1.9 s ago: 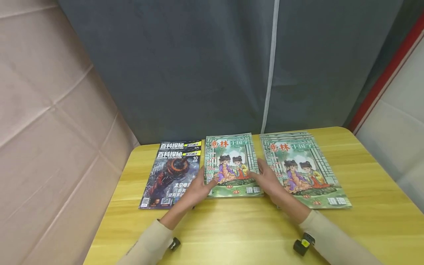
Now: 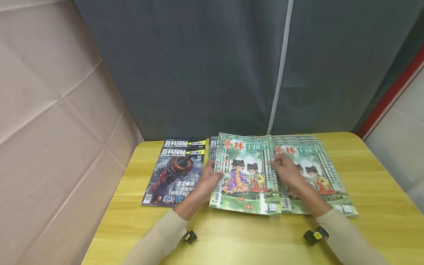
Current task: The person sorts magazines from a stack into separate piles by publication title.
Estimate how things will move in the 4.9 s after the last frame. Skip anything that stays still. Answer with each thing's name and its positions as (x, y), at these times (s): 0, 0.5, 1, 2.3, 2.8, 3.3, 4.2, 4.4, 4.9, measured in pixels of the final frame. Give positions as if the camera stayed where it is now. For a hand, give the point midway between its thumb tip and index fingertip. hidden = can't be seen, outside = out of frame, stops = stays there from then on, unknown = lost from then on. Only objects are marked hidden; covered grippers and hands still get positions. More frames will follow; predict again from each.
green illustrated magazine: (246, 173) (269, 181) (293, 179) (313, 182) stops
dark science magazine: (213, 151) (213, 151) (213, 151) (213, 151) (213, 151) (213, 151) (234, 171) stops
left hand: (220, 167) (243, 173) (269, 174) (285, 173) (272, 164) (233, 165) (206, 170) stops
right hand: (272, 161) (295, 169) (316, 168) (339, 167) (333, 159) (297, 162) (260, 171) stops

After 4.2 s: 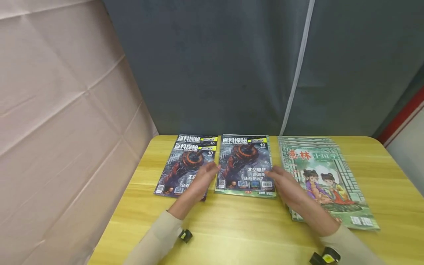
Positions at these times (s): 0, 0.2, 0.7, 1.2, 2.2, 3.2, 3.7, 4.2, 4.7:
dark science magazine: (245, 163) (245, 162) (246, 163) (247, 163) (239, 167) (207, 173) (190, 180) stops
left hand: (217, 165) (219, 166) (218, 162) (223, 163) (213, 163) (181, 167) (169, 171) (166, 174) (167, 173)
right hand: (271, 170) (269, 171) (269, 171) (270, 171) (268, 168) (230, 176) (211, 182) (207, 180) (209, 184)

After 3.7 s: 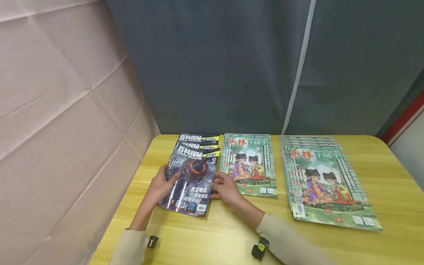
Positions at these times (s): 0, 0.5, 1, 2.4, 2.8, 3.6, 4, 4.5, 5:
green illustrated magazine: (248, 164) (248, 164) (248, 164) (248, 164) (248, 163) (247, 164) (243, 162) (254, 163) (289, 173)
left hand: (171, 170) (168, 172) (169, 172) (225, 155) (221, 154) (226, 160) (222, 160) (229, 158) (261, 166)
right hand: (213, 181) (209, 179) (210, 183) (271, 158) (271, 157) (271, 157) (266, 157) (282, 153) unknown

